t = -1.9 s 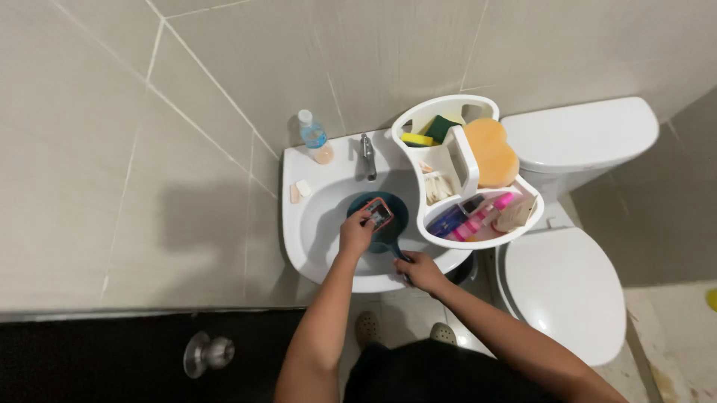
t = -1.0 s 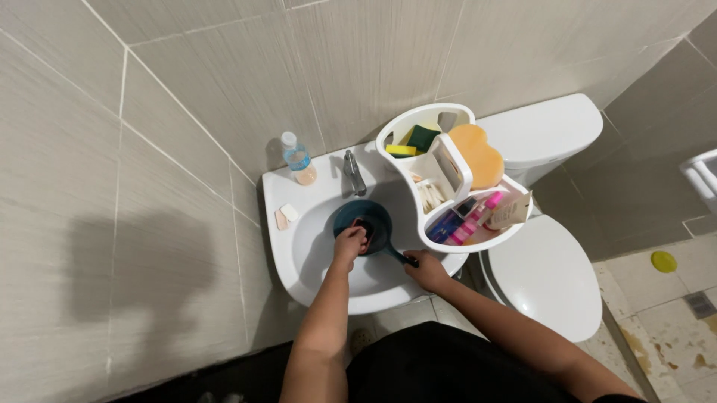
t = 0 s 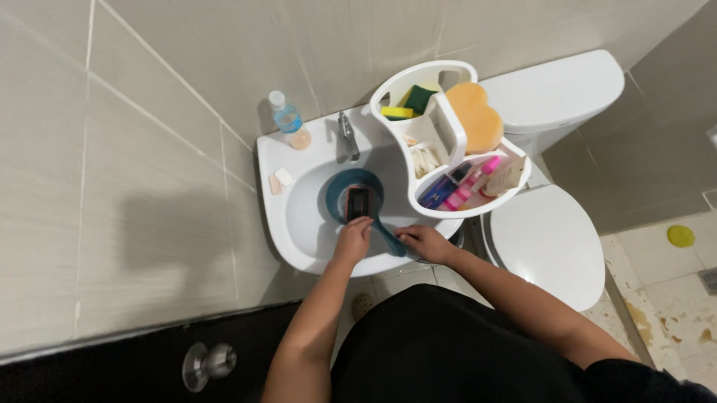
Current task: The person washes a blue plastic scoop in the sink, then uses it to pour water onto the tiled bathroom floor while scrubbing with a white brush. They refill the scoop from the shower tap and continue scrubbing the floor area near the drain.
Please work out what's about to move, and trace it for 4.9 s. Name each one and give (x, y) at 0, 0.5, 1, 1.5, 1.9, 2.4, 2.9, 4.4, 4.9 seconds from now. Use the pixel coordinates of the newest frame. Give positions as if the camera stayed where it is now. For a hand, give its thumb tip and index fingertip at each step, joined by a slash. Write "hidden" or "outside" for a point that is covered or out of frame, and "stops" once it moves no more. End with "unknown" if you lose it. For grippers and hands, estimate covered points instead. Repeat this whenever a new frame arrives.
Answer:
orange and black soap dish: (357, 203) (373, 212) (366, 208) (358, 196) (355, 179) (343, 171) (349, 178) (360, 181) (370, 170)
chrome tap lever: (344, 125) (344, 125) (344, 125) (344, 125) (357, 126) (346, 134) (356, 143) (357, 121) (357, 121)
left hand: (368, 228)/(373, 220) (366, 234)/(372, 227) (370, 232)/(373, 226) (364, 191)/(364, 193) (367, 196)/(367, 193) (363, 176)/(365, 175) (369, 183)/(371, 181) (381, 200)/(370, 199) (388, 200)/(384, 192)
right hand: (401, 236)/(392, 232) (403, 245)/(395, 242) (405, 244)/(396, 244) (369, 183)/(365, 177) (365, 148)/(373, 144) (353, 159)/(361, 153) (372, 154)/(376, 153) (373, 181)/(370, 178) (393, 215)/(387, 197)

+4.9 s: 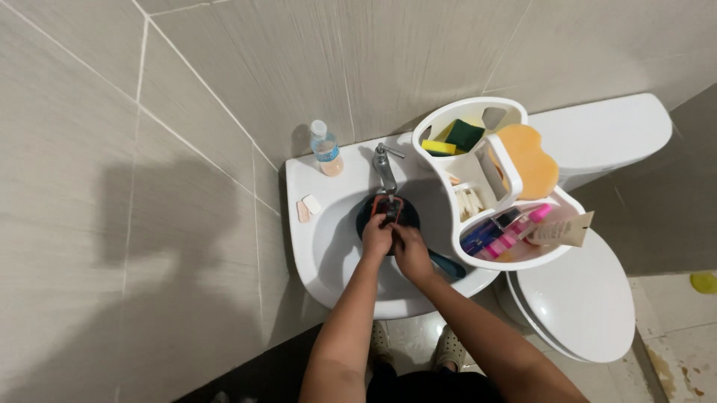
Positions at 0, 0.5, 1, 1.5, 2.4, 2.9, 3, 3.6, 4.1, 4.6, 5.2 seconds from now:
orange and black soap dish: (387, 210) (368, 216) (337, 215) (318, 211) (346, 171) stops
white soap piece: (311, 205) (311, 205) (311, 205) (311, 205) hidden hidden hidden (344, 208) (375, 205) (383, 195) (393, 183)
pink soap piece: (303, 212) (303, 212) (303, 212) (303, 212) hidden hidden hidden (342, 201) hidden hidden hidden
left hand: (391, 223)/(386, 214) (370, 234)/(366, 226) (336, 228)/(334, 219) (315, 221)/(314, 215) (302, 179)/(294, 166) (293, 190)/(290, 181) (299, 195)/(300, 187) (343, 200)/(344, 198) (362, 187)/(360, 195) (360, 202)/(361, 199) (378, 188)/(377, 190)
right hand: (398, 242)/(391, 223) (397, 262)/(394, 253) (384, 264)/(386, 255) (362, 235)/(365, 236) (373, 181)/(372, 178) (360, 198)/(356, 196) (355, 204)/(351, 203) (352, 201)/(352, 198) (376, 197)/(374, 194) (367, 194)/(367, 191) (385, 184)/(382, 191)

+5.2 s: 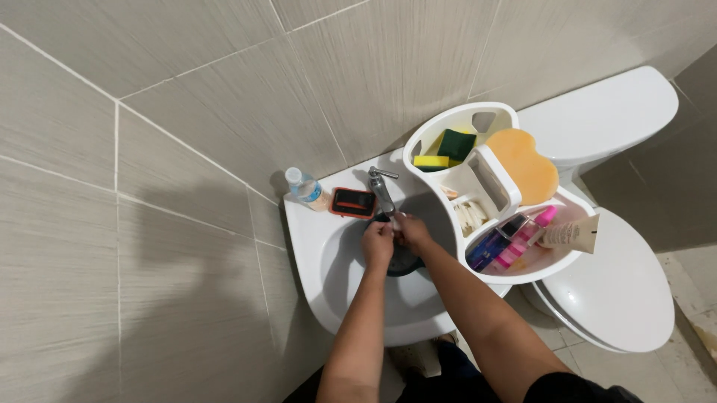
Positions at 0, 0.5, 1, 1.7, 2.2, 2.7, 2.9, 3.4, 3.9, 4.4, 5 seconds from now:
white soap piece: (395, 225) (405, 223) hidden hidden hidden hidden hidden hidden (372, 229) (389, 230) (392, 229)
left hand: (387, 221)/(387, 223) (384, 216)/(383, 221) (378, 220)/(378, 227) (367, 196)/(372, 200) (369, 214)/(365, 216) (382, 208)/(382, 203) (390, 217)/(391, 209) (376, 224)/(372, 221) (369, 220)/(368, 217) (392, 227)/(390, 224) (387, 232)/(387, 221)
right hand: (394, 214)/(393, 221) (399, 226)/(399, 221) (394, 217)/(389, 217) (393, 219)/(388, 219) (392, 214)/(388, 216) (390, 222)/(386, 218) (390, 222)/(385, 228) (379, 213)/(378, 212) (383, 220)/(384, 216) (385, 215)/(385, 217) (382, 211)/(383, 214)

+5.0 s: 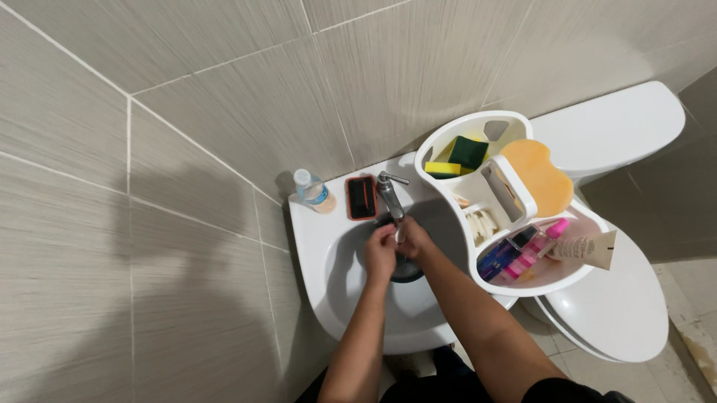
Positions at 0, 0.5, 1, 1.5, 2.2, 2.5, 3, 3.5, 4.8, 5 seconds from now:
white soap piece: (398, 235) hidden hidden hidden hidden (386, 241) (389, 247) (394, 245) (386, 226) (387, 228)
left hand: (392, 237)/(392, 226) (370, 233)/(372, 233) (393, 234)/(390, 223) (384, 240)/(379, 227) (404, 251)/(400, 233) (385, 241)/(381, 227) (384, 240)/(374, 228) (372, 230)/(366, 220) (380, 222)/(374, 216) (380, 221)/(375, 216)
right hand: (388, 216)/(389, 218) (388, 220)/(382, 225) (389, 234)/(384, 238) (386, 244)/(383, 247) (388, 237)/(386, 240) (389, 239)/(386, 242) (386, 236)/(384, 238) (385, 228)/(384, 231) (386, 216)/(386, 218) (391, 218)/(385, 219)

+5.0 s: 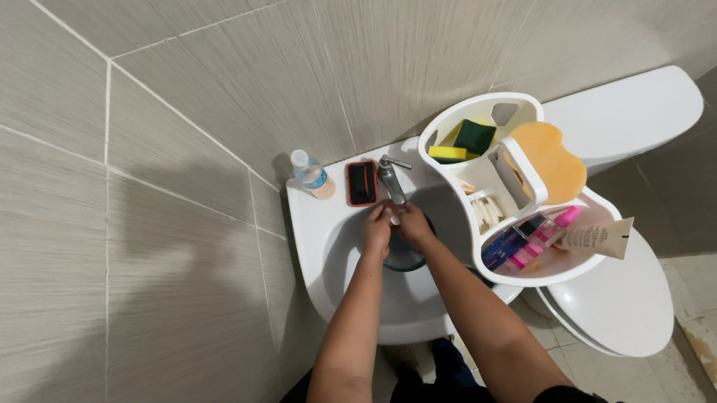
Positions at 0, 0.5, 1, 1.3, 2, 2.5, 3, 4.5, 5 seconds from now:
white soap piece: (394, 218) (387, 221) (385, 226) (383, 237) (404, 230) (422, 244) (463, 267) hidden hidden
left hand: (388, 211)/(383, 205) (389, 211)/(385, 205) (382, 217)/(378, 208) (388, 234)/(380, 216) (402, 211)/(402, 212) (419, 214)/(416, 204) (444, 203)/(437, 192) (441, 187)/(442, 181) (404, 203)/(406, 207)
right hand: (400, 208)/(394, 210) (397, 217)/(396, 209) (401, 214)/(396, 214) (388, 208)/(390, 204) (405, 216)/(407, 214) (414, 227)/(415, 219) (446, 211)/(434, 201) (459, 190)/(455, 183) (416, 212)/(416, 203)

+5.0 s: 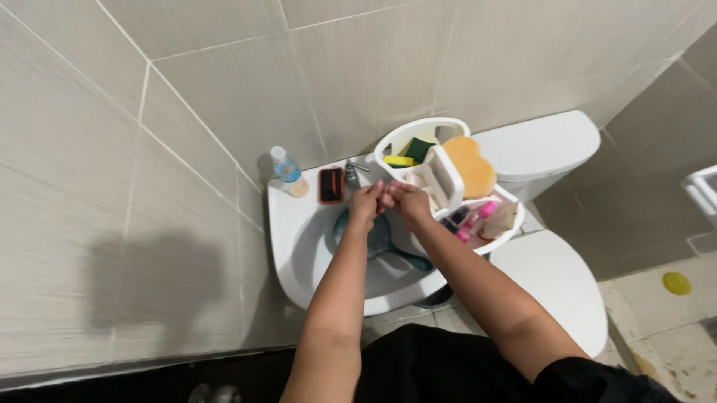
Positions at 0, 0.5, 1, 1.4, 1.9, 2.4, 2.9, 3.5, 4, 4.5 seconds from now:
blue plastic scoop: (378, 238) (378, 238) (378, 238) (378, 238) (378, 238) (378, 238) (378, 238) (351, 239) (349, 246) (354, 258)
chrome tap lever: (360, 167) (360, 167) (360, 167) (360, 167) (360, 167) (342, 174) (325, 180) stops
left hand: (382, 182)/(383, 188) (359, 224)/(357, 218) (363, 226)/(362, 222) (358, 205)/(359, 206) (358, 220)/(358, 215) (347, 214)/(349, 212) (348, 217)/(346, 211) (344, 238)/(342, 228) (341, 242)/(344, 238) (322, 244)/(324, 239)
right hand: (391, 187)/(392, 181) (371, 228)/(373, 224) (370, 210)/(366, 208) (361, 208)/(360, 210) (362, 201)/(367, 195) (353, 182)/(356, 174) (349, 205)/(344, 194) (367, 258)/(373, 267) (365, 267)/(374, 281) (373, 279)/(380, 288)

